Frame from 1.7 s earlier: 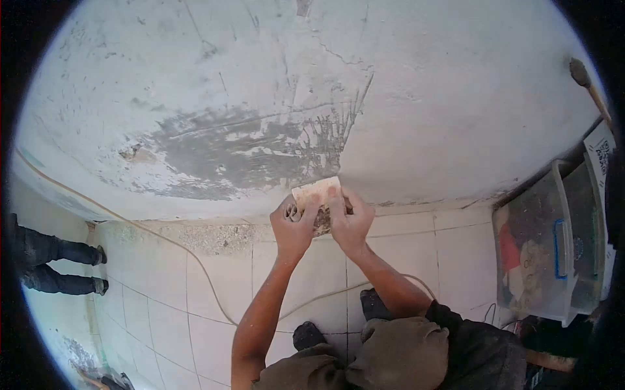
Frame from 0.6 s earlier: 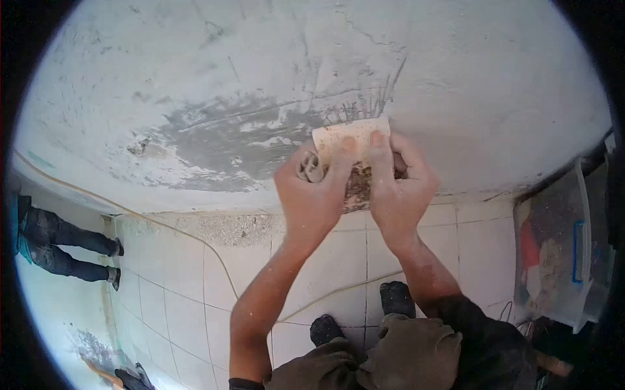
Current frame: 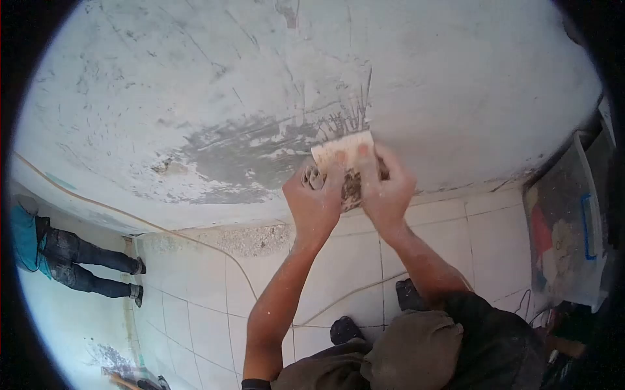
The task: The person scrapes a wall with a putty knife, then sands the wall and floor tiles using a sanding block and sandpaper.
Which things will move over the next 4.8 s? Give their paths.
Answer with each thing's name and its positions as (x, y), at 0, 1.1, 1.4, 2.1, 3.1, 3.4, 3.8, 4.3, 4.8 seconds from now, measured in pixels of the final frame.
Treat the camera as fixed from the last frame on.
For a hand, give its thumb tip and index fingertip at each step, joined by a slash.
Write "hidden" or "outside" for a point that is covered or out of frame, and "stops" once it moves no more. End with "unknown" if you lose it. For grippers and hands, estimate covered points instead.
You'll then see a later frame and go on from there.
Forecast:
plaster-stained putty knife: (347, 164) (352, 154) (359, 144) (353, 250) (336, 256) (356, 262) (362, 257) (352, 288) (326, 286)
rolled sandpaper: (312, 177) (317, 170) (324, 158) (316, 253) (330, 281) (304, 304) (304, 254) (328, 302) (306, 268)
long beige cable: (291, 327) (291, 327) (291, 327) (291, 327) (291, 327) (291, 327) (291, 327) (300, 311) (264, 289)
left hand: (339, 161)/(337, 164) (344, 140)/(343, 145) (347, 137)/(346, 140) (326, 240)/(330, 248) (338, 274)/(338, 285) (328, 309)/(329, 303) (309, 257)/(306, 252) (328, 311)/(327, 304) (311, 271)/(304, 268)
right hand: (366, 151)/(367, 151) (376, 130)/(377, 127) (375, 119)/(375, 120) (358, 235)/(360, 241) (338, 266)/(336, 259) (362, 263)/(347, 259) (362, 261)/(355, 257) (360, 292)/(356, 287) (325, 293)/(327, 287)

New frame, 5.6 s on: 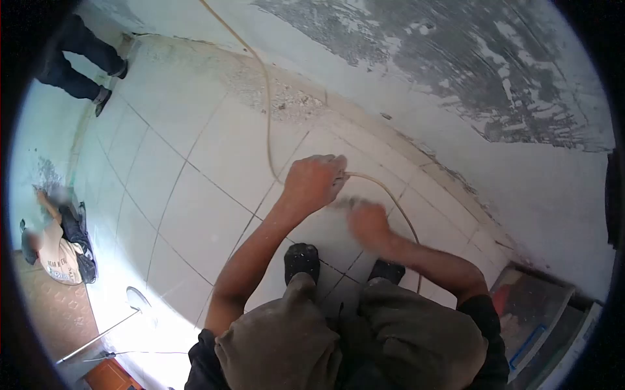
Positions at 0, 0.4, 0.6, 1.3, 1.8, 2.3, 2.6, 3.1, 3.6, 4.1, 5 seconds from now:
plaster-stained putty knife: (347, 204) (373, 179) (281, 233) (296, 127) (397, 200) (416, 222) (400, 215) (417, 209) (558, 171) (599, 201) (551, 167)
rolled sandpaper: (339, 175) (250, 237) (243, 262) (303, 190) (345, 143) (263, 29) (214, 30) (218, 28) (237, 76) (247, 72) (245, 72)
long beige cable: (312, 179) (245, 235) (234, 261) (236, 255) (250, 248) stops
left hand: (347, 177)/(336, 171) (270, 247)/(256, 243) (257, 263)/(246, 262) (259, 270)/(249, 260) (347, 150)/(345, 144) outside outside outside (243, 22)/(255, 30) (257, 19)/(262, 27) (252, 26)/(259, 32)
right hand: (354, 220)/(354, 217) (373, 189)/(371, 181) (293, 236)/(290, 229) (304, 146)/(303, 138) (405, 211)/(405, 209) (418, 228)/(431, 229) (403, 223)/(414, 212) (421, 215)/(426, 213) (566, 185)/(566, 155) (595, 211)/(603, 187) (553, 181)/(557, 152)

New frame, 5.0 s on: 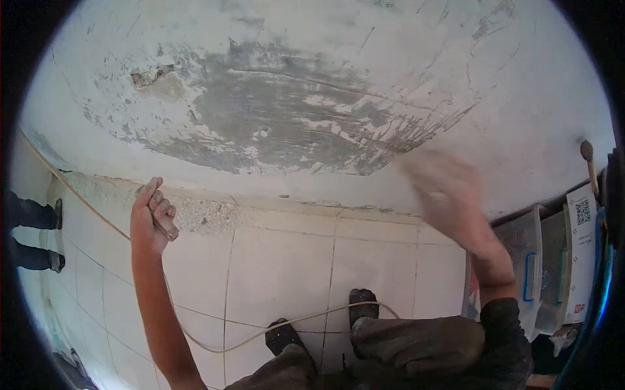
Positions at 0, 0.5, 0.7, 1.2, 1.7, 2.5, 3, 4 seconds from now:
plaster-stained putty knife: (408, 175) (395, 183) (464, 170) (377, 189) (385, 191) (363, 203) (400, 203) (359, 185)
rolled sandpaper: (163, 217) (170, 217) (169, 219) (174, 219) (176, 219) (176, 222) (176, 224) (187, 227)
left hand: (153, 179)/(159, 179) (161, 177)/(167, 179) (159, 179)/(165, 180) (165, 181)/(171, 182) (167, 179)/(172, 182) (169, 181)/(173, 184) (168, 182)/(172, 185) (180, 187)/(183, 190)
right hand: (418, 182)/(406, 162) (410, 189)/(393, 173) (467, 181)/(463, 153) (388, 196)/(369, 173) (399, 205)/(385, 187) (378, 222)/(363, 195) (410, 223)/(401, 195) (377, 197)/(360, 179)

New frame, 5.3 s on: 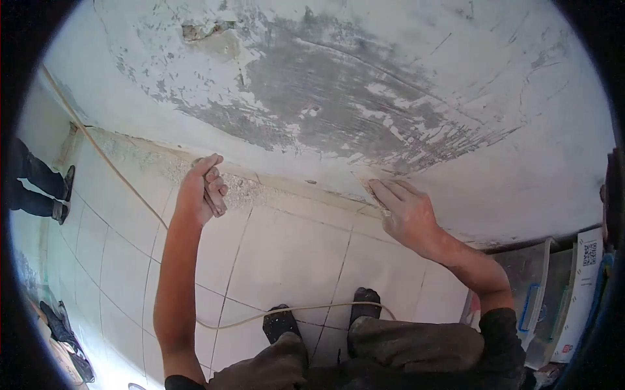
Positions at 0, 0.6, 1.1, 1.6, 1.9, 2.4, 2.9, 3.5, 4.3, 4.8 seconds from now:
plaster-stained putty knife: (373, 192) (454, 205) (380, 188) (375, 205) (422, 195) (406, 187) (389, 194) (401, 198) (378, 207) (399, 206)
rolled sandpaper: (213, 194) (211, 194) (212, 196) (216, 197) (213, 196) (217, 197) (218, 199) (219, 198) (225, 198) (225, 201)
left hand: (214, 154)/(216, 159) (211, 156)/(213, 160) (212, 158)/(215, 163) (216, 156)/(219, 160) (215, 158)/(218, 162) (217, 160)/(220, 164) (221, 159)/(223, 164) (221, 158)/(223, 162) (228, 158)/(229, 163) (228, 160)/(230, 165)
right hand: (392, 203)/(375, 184) (446, 223)/(450, 186) (392, 210)/(384, 184) (392, 216)/(384, 193) (432, 221)/(434, 194) (416, 213)/(418, 189) (394, 208)/(388, 191) (401, 212)/(400, 189) (384, 222)/(379, 202) (401, 218)/(394, 202)

